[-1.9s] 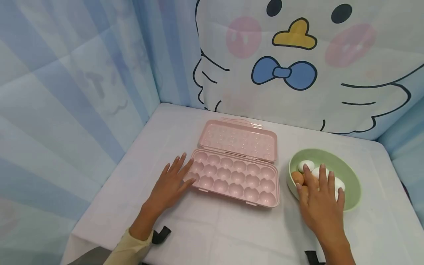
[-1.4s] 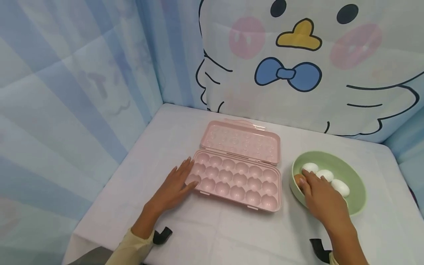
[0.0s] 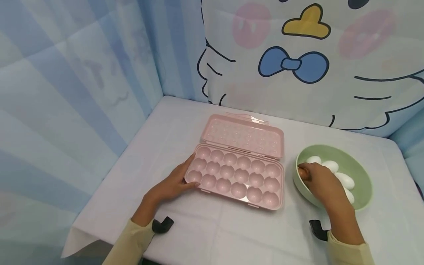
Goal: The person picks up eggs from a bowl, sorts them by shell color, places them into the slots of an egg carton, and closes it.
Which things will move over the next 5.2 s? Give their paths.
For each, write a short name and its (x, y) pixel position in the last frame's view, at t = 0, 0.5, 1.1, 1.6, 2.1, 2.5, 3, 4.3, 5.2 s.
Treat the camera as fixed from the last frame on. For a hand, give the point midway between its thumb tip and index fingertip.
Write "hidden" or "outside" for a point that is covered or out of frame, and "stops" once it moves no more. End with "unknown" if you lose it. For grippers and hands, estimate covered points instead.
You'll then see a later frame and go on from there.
brown egg: (303, 173) (302, 170) (306, 150) (283, 158) (274, 165) (272, 169) stops
right hand: (300, 174) (300, 171) (304, 147) (282, 155) (273, 162) (271, 167) (273, 165) (275, 163) (311, 174)

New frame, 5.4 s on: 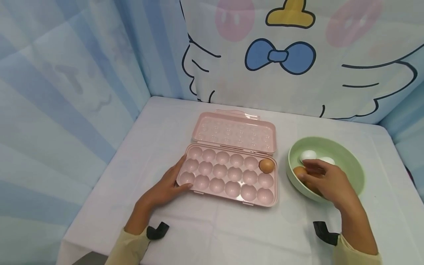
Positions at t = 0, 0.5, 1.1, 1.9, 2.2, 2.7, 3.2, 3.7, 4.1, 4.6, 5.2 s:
brown egg: (300, 174) (297, 169) (297, 164) (294, 153) (277, 155) (260, 155) (257, 158) (254, 160) stops
right hand: (300, 166) (296, 168) (295, 164) (291, 152) (275, 154) (260, 155) (255, 157) stops

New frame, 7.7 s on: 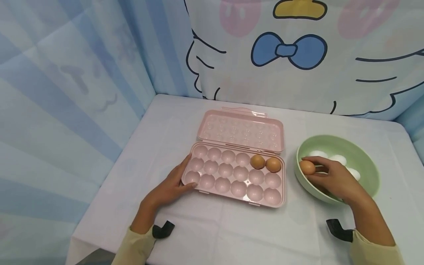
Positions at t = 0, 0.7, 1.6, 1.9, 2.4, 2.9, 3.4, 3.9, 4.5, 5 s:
brown egg: (307, 167) (307, 156) (286, 149) (270, 149) (253, 150) (246, 152) (243, 156) stops
right hand: (303, 167) (306, 156) (283, 146) (268, 148) (251, 149) (243, 152) (240, 155) (241, 155) (244, 153) (271, 152)

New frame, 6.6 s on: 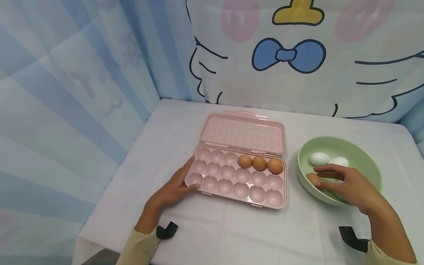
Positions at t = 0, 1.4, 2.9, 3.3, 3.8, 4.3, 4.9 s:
brown egg: (314, 180) (310, 167) (258, 149) (241, 151) (233, 153) (233, 156) (230, 158)
right hand: (313, 175) (307, 163) (254, 149) (239, 152) (230, 154) stops

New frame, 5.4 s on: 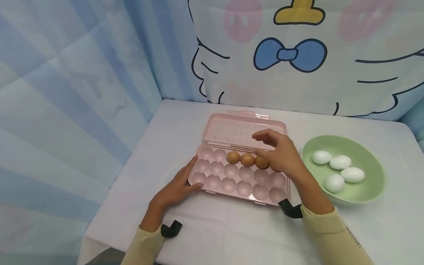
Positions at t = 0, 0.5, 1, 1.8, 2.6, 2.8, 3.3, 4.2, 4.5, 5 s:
white egg: (335, 183) (335, 183) (335, 183) (323, 180) (319, 175) (320, 175) (309, 165) (280, 177) stops
right hand: (254, 144) (300, 147) (323, 163) (319, 178) (315, 173) (314, 173) (305, 165) (279, 175) stops

